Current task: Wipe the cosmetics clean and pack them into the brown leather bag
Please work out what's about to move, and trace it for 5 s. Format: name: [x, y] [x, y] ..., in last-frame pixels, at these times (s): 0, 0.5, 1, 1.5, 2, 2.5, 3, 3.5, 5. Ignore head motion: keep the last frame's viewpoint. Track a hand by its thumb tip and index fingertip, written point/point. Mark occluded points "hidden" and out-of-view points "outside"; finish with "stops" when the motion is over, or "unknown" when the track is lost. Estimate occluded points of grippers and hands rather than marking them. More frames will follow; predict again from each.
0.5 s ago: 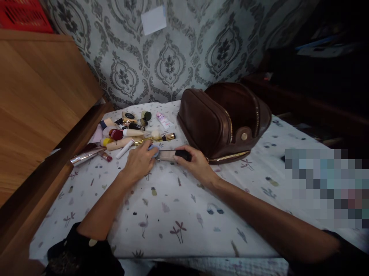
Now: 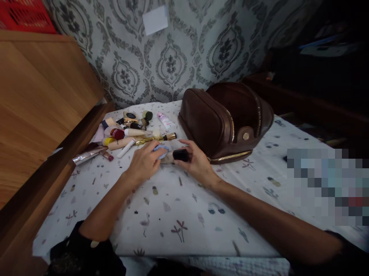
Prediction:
blue cleaning cloth: [161, 152] [154, 151] [162, 156] [166, 152] [158, 153] [152, 153] [157, 155] [166, 154] hidden
beige foundation bottle with black cap: [174, 156] [171, 156] [175, 156] [175, 154] [168, 160] [167, 153] [169, 159] [184, 143] [233, 72]
left hand: [156, 157]/[168, 152] [151, 153]/[160, 149] [158, 159]/[169, 155] [162, 154]/[175, 143] [171, 160]/[173, 146] [160, 141]/[158, 141] [167, 146]/[163, 144] [170, 145]/[170, 140] [208, 106]/[206, 111]
right hand: [174, 161]/[177, 142] [171, 161]/[174, 156] [170, 161]/[177, 146] [171, 159]/[171, 147] [164, 168]/[163, 158] [165, 162]/[162, 154] [166, 163]/[165, 146] [178, 152]/[182, 137] [233, 78]/[233, 62]

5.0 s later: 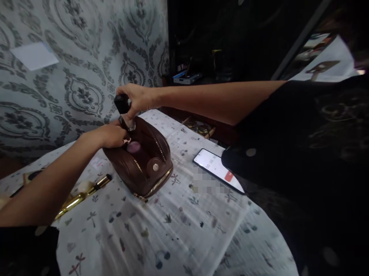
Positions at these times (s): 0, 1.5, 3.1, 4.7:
left hand: [125, 141]/[127, 144] [122, 150]/[126, 148] [125, 142]/[125, 143] [130, 143]/[128, 137]
right hand: [129, 117]/[121, 106] [126, 130]/[129, 131] [127, 131]/[131, 132] [126, 127]/[123, 128]

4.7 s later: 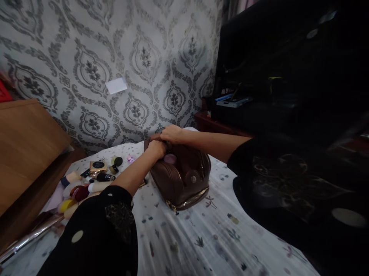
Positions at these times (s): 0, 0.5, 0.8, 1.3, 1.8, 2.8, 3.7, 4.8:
left hand: [166, 155]/[165, 149] [166, 158]/[170, 155] stops
right hand: [167, 140]/[163, 140] [166, 140]/[162, 140] [166, 140]/[161, 141] [168, 141]/[160, 141] [170, 141]/[166, 137] [170, 135]/[166, 132] [173, 139]/[166, 131] [140, 192]/[138, 179]

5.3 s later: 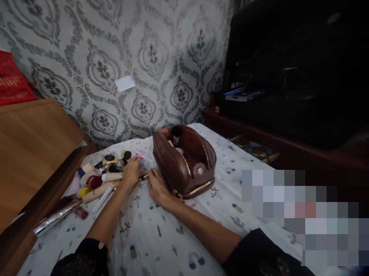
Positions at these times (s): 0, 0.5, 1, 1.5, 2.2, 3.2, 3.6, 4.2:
blue cleaning cloth: [142, 163] [143, 175] [119, 170] [107, 177] [112, 194] [123, 224] [130, 195] [136, 198]
dark bottle with silver cap: [115, 169] [115, 169] [115, 169] [115, 169] [139, 187] [142, 212] [144, 195] [145, 192]
left hand: [138, 164]/[144, 161] [139, 179]/[146, 170] [114, 170]/[121, 162] [109, 168]/[117, 166] [111, 184]/[116, 174] [120, 193]/[127, 197] [139, 198]/[129, 179] [140, 215]/[142, 187]
right hand: [149, 182]/[143, 175] [150, 181]/[143, 174] [150, 181]/[144, 174] [149, 182]/[143, 175] [132, 195]/[134, 190] [133, 207]/[131, 216] [140, 197]/[139, 192] [144, 188]/[141, 190]

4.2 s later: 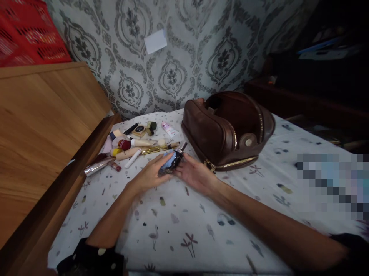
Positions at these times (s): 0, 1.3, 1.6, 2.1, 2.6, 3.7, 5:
blue cleaning cloth: [169, 161] [158, 153] [159, 167] [157, 175] [166, 161] [200, 116] hidden
dark bottle with silver cap: [174, 159] [173, 156] [173, 156] [174, 154] [181, 152] [242, 88] hidden
left hand: [172, 176]/[175, 152] [159, 154]/[162, 149] [159, 154]/[161, 152] [158, 151]/[163, 153] [164, 136]/[165, 144] [210, 102]/[211, 102] [209, 113]/[209, 117]
right hand: [179, 152]/[174, 154] [181, 153]/[181, 152] [182, 152]/[181, 152] [175, 160]/[176, 149] [175, 159]/[177, 146] [237, 92]/[237, 90] [214, 107]/[207, 103]

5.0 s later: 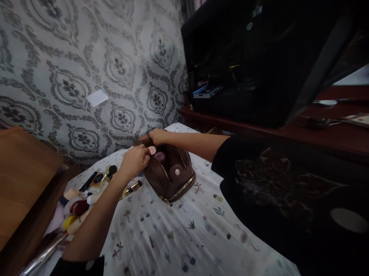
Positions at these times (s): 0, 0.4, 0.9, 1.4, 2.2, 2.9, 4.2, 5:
blue cleaning cloth: hidden hidden hidden hidden hidden [124, 209] [119, 225] [122, 215]
gold perfume bottle with black trim: [99, 180] [99, 180] [99, 180] [99, 180] [99, 180] [99, 180] [134, 199] [142, 210]
left hand: [146, 155]/[149, 155] [146, 155]/[149, 156] [146, 155]/[149, 156] [149, 153]/[154, 154] [148, 152]/[154, 153] [122, 198]/[127, 195] [125, 218]/[119, 199] [122, 223]/[127, 212]

